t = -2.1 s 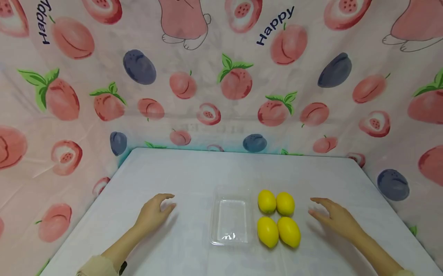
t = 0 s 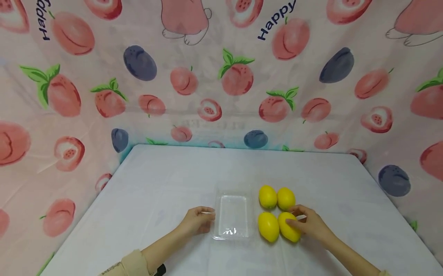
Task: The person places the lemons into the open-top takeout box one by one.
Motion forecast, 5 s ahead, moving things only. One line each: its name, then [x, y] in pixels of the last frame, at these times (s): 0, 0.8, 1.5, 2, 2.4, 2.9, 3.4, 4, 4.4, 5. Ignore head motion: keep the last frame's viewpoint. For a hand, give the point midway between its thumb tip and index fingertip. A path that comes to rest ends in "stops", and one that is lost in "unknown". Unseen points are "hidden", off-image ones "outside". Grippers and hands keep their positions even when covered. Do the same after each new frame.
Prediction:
yellow lemon: [289, 227] [290, 227] [290, 221] [293, 216] [291, 209] [279, 202] [252, 197] [234, 198] [228, 201] [226, 201]
right hand: [287, 215] [286, 217] [287, 210] [291, 205] [290, 199] [277, 192] [251, 188] [233, 190] [227, 193] [225, 193]

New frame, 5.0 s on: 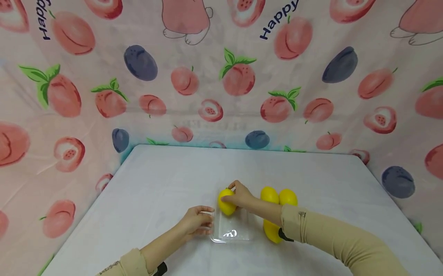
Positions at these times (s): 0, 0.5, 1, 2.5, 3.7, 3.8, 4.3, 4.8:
right hand: [227, 194] [229, 193] [232, 192] [266, 202] [273, 218] [272, 219] [271, 222] [272, 218]

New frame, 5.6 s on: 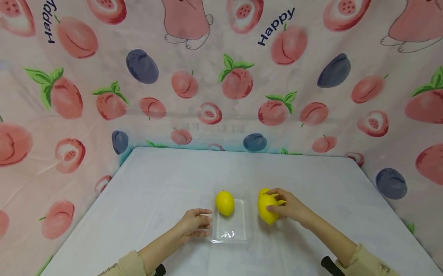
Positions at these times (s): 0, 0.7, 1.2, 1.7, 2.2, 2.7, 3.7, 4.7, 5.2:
yellow lemon: [268, 209] [258, 199] [254, 196] [250, 196] [247, 197] [244, 198] stops
right hand: [267, 201] [257, 192] [253, 190] [248, 189] [244, 191] [239, 194] [237, 203] [242, 192] [273, 184]

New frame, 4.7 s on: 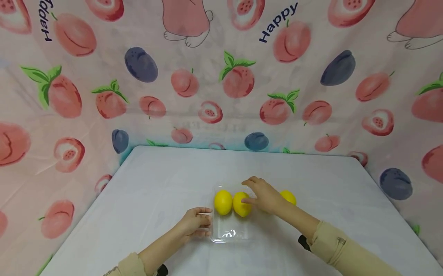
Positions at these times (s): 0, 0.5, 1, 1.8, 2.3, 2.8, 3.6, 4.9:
yellow lemon: [288, 199] [288, 199] [288, 203] [288, 191] [260, 199] [231, 216] [223, 226] [224, 225]
right hand: [243, 192] [275, 184] [281, 195] [282, 184] [255, 191] [226, 207] [220, 221] [238, 204]

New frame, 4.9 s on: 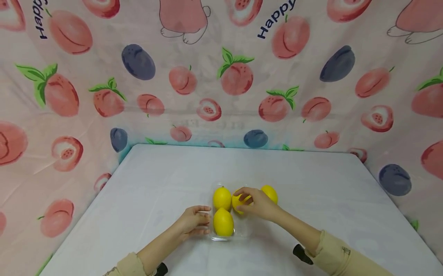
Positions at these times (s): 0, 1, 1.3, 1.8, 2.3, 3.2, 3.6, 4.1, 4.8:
yellow lemon: [270, 195] [270, 195] [270, 195] [270, 195] [268, 198] [269, 193] [253, 204] [244, 217] [241, 223]
right hand: [237, 202] [260, 186] [264, 182] [268, 180] [266, 189] [266, 184] [251, 196] [241, 209] [241, 217]

